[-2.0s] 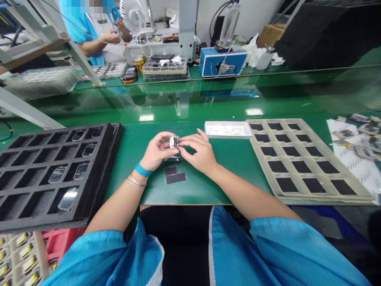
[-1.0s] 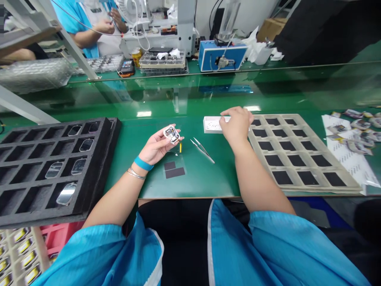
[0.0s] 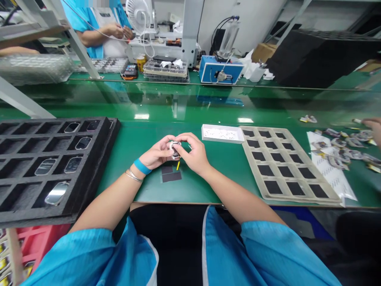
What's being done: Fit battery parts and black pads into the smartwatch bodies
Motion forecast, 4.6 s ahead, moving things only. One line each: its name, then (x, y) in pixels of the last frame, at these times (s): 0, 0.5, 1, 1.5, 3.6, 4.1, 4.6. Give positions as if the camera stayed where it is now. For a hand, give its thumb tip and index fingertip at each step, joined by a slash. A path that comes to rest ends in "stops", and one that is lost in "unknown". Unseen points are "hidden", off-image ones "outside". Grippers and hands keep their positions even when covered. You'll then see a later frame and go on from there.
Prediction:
smartwatch body with yellow-edged battery: (175, 149) (166, 137) (177, 150) (176, 151) hidden (170, 148) (170, 152)
small black pad: hidden hidden hidden hidden (181, 145) (176, 147) (173, 149)
left hand: (176, 152)/(176, 141) (168, 143)/(164, 131) (177, 151)/(177, 142) (179, 148)/(178, 145) unknown
right hand: (174, 145)/(174, 143) (176, 148)/(179, 144) (180, 142)/(178, 137) (178, 143)/(173, 139) (183, 142)/(179, 145) (176, 146)/(180, 146) (174, 151)/(179, 145)

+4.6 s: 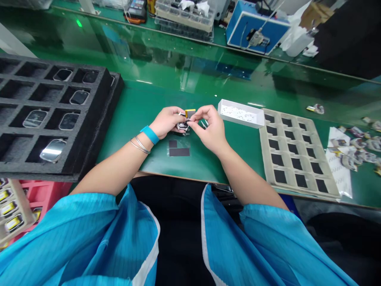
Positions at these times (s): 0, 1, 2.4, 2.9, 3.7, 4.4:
smartwatch body with yellow-edged battery: (183, 124) (183, 124) (182, 120) (185, 121) (186, 117) (188, 117)
left hand: (187, 120)/(186, 117) (188, 122)/(186, 119) (188, 118)/(187, 113) (189, 120)/(191, 116) (191, 116)/(192, 113) (196, 120)/(194, 114)
right hand: (188, 123)/(195, 117) (188, 125)/(192, 117) (187, 126)/(188, 124) (190, 115)/(187, 116) (188, 121)/(188, 121) (185, 123)/(186, 108)

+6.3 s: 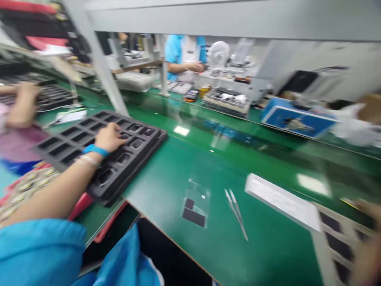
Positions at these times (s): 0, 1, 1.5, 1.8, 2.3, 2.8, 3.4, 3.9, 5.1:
smartwatch body with yellow-edged battery: hidden hidden hidden (238, 182) (227, 180) (212, 178) (211, 180) (212, 180) (210, 177)
left hand: (124, 140)/(118, 131) (127, 142)/(122, 133) (127, 141)/(121, 132) (126, 142)/(121, 132) (214, 188)/(219, 169) (210, 175)/(216, 169) (207, 174)/(218, 172) (210, 188)/(215, 171) (212, 188)/(212, 172)

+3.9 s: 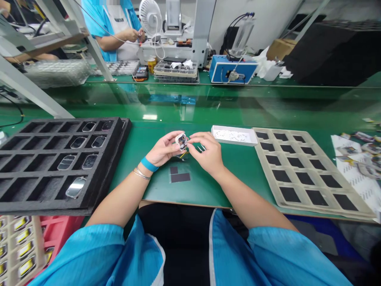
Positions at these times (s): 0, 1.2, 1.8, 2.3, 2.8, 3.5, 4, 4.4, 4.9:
smartwatch body with yellow-edged battery: (182, 141) (181, 140) (176, 140) (177, 142) (176, 142) (183, 151) (167, 153) (167, 162) (165, 165)
left hand: (181, 148)/(182, 134) (184, 148)/(181, 136) (179, 146)/(177, 135) (179, 149)/(176, 135) (179, 146)/(175, 134) (184, 152)/(185, 144) (172, 150)/(174, 147) (172, 162)/(175, 160) (170, 167)/(173, 164)
right hand: (188, 143)/(186, 145) (186, 146)/(184, 148) (220, 124)/(218, 123) (185, 143)/(185, 143) (179, 148)/(182, 140) (187, 142)/(181, 139) (176, 167)/(176, 168) (175, 166)/(175, 168) (181, 153)/(182, 157)

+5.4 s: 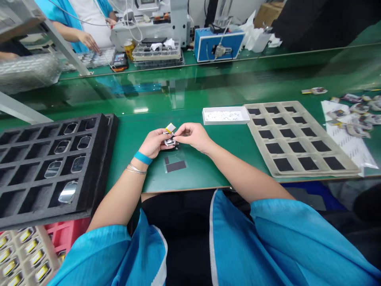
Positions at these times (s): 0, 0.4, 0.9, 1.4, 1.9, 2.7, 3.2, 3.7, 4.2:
smartwatch body with yellow-edged battery: (170, 141) (171, 142) (171, 142) (171, 141) (171, 142) (171, 141) (171, 141) (176, 134) (172, 135)
left hand: (173, 136)/(172, 134) (174, 138)/(173, 136) (176, 138)/(172, 136) (176, 137)/(171, 135) (175, 138)/(172, 135) (173, 137)/(173, 133) (177, 140)/(177, 135) (180, 136)/(179, 128) (178, 139)/(178, 128)
right hand: (173, 139)/(177, 136) (173, 141)/(175, 138) (174, 141)/(176, 137) (173, 139)/(179, 134) (173, 141)/(177, 133) (172, 134)/(175, 125) (172, 130)/(172, 132) (193, 134)/(183, 136) (169, 146)/(170, 133)

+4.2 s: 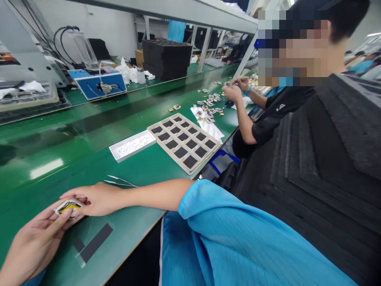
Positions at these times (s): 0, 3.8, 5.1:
smartwatch body with yellow-edged battery: hidden (89, 136) (76, 186)
right hand: (71, 226)/(65, 207) (72, 147)/(104, 113) (72, 200)/(88, 168)

